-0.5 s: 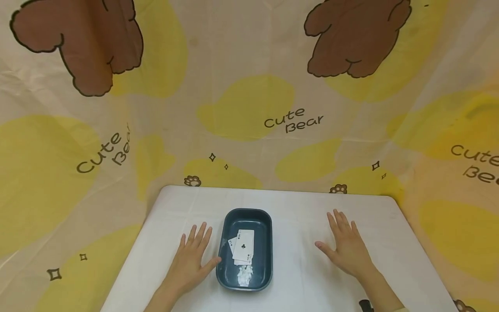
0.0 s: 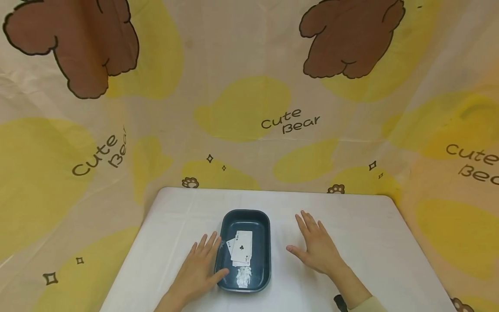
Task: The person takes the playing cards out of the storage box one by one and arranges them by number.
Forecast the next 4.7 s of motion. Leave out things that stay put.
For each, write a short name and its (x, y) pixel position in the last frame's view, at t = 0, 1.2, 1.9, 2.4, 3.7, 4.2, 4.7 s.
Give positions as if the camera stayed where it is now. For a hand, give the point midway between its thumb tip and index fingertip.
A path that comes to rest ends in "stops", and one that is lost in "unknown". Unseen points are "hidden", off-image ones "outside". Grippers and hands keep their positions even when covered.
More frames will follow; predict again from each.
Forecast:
left hand: (221, 255) (225, 264) stops
right hand: (289, 231) (238, 245) (236, 248) (237, 250) (235, 251) (236, 253) (234, 245)

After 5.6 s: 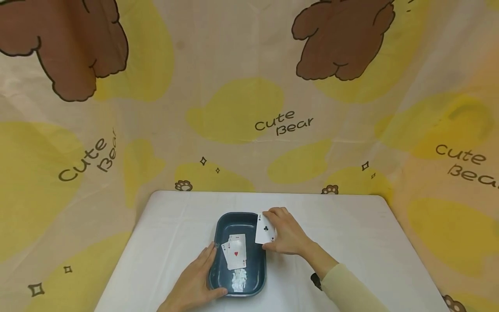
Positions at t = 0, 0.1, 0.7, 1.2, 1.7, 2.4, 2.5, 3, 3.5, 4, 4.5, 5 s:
ace of clubs playing card: (266, 229) (270, 229) (290, 233) (293, 241) (291, 243) stops
right hand: (260, 230) (265, 230) (285, 235) (290, 241) (287, 245) (286, 246) (285, 245) (279, 237) (263, 232) (237, 240) (225, 248) (229, 256)

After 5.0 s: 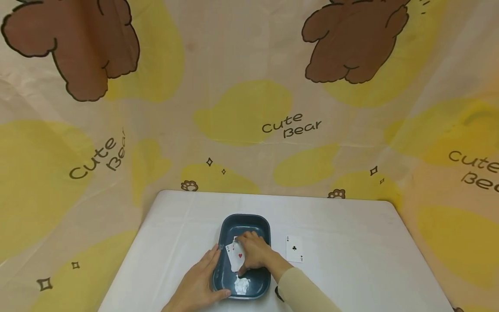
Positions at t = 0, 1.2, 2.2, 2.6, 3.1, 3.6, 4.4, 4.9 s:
ace of hearts playing card: (239, 256) (239, 256) (240, 250) (240, 249) (244, 248) (252, 247) (289, 239) (311, 242)
right hand: (234, 257) (233, 259) (234, 253) (234, 252) (238, 251) (245, 249) (284, 240) (308, 244)

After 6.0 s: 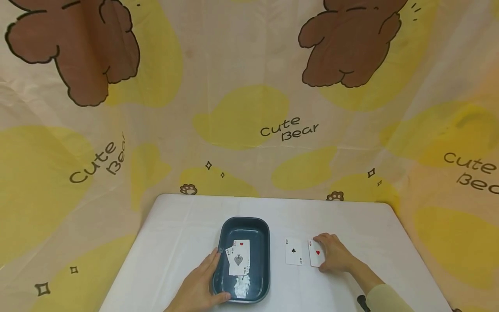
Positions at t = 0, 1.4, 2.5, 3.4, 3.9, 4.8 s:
right hand: (314, 256) (284, 235) (230, 253) (231, 263) (230, 264) (228, 257)

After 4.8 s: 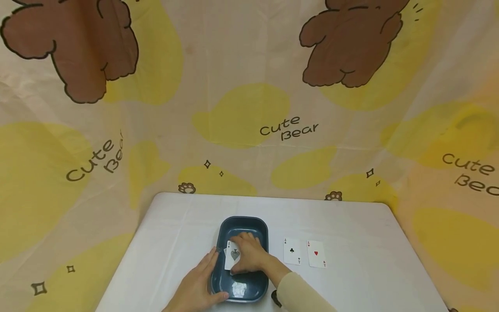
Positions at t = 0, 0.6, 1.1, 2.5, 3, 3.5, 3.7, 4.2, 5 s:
ace of spades playing card: (235, 255) (237, 251) (244, 248) (301, 238) (322, 240) (337, 247) (341, 251) (342, 256) (341, 256)
right hand: (227, 257) (229, 253) (236, 249) (294, 240) (315, 243) (330, 250) (333, 254) (334, 258) (333, 258)

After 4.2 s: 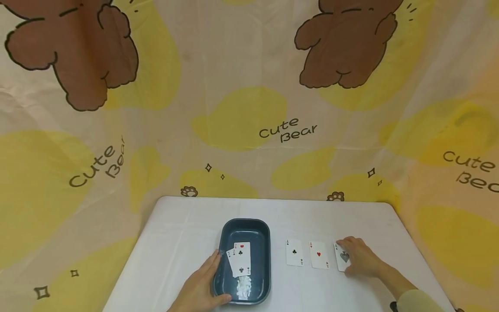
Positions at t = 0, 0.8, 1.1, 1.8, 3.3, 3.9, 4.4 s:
right hand: (337, 259) (335, 259) (337, 257) (326, 240) (247, 241) (233, 251) (231, 261)

